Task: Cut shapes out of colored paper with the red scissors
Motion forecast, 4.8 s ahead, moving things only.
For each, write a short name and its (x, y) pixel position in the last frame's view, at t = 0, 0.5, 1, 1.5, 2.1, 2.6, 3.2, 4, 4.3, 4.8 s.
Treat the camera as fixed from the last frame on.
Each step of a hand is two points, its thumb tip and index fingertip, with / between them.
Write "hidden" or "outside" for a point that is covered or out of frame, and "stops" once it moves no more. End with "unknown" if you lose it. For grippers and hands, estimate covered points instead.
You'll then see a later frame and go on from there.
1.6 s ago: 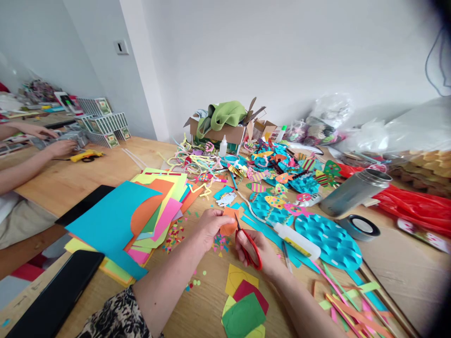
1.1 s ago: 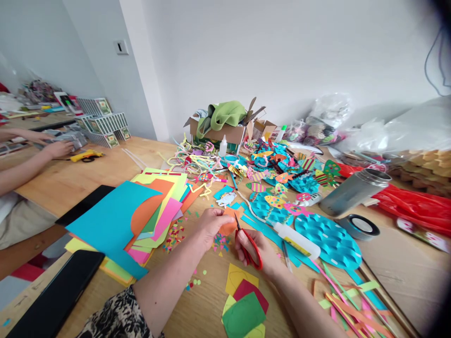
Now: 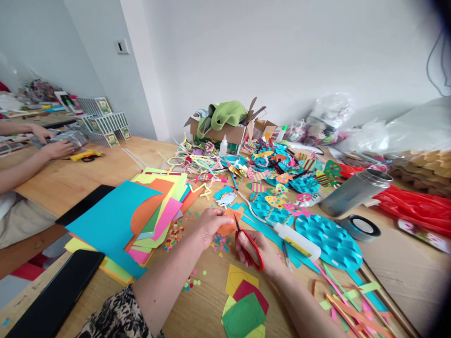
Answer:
orange paper cutout: (229, 222) (229, 221) (229, 221) (229, 221) (229, 222) (233, 220) (236, 224) stops
right hand: (236, 233)/(238, 252) (235, 233)/(237, 252) (235, 232)/(237, 251) (234, 232)/(237, 250) (237, 230)/(238, 250) (239, 228)/(238, 250) (240, 228)/(238, 250) (227, 248)/(239, 250) stops

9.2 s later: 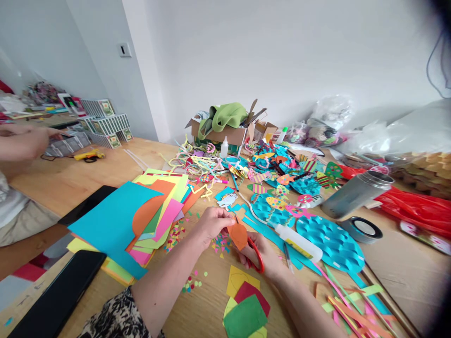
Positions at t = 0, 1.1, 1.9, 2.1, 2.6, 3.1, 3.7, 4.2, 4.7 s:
orange paper cutout: (238, 232) (236, 233) (238, 233) (237, 233) (227, 227) stops
right hand: (230, 248)/(240, 255) (230, 249)/(240, 254) (231, 248)/(239, 253) (230, 247)/(240, 253) (228, 244)/(238, 251) (232, 236)/(238, 250) (236, 232)/(239, 252) stops

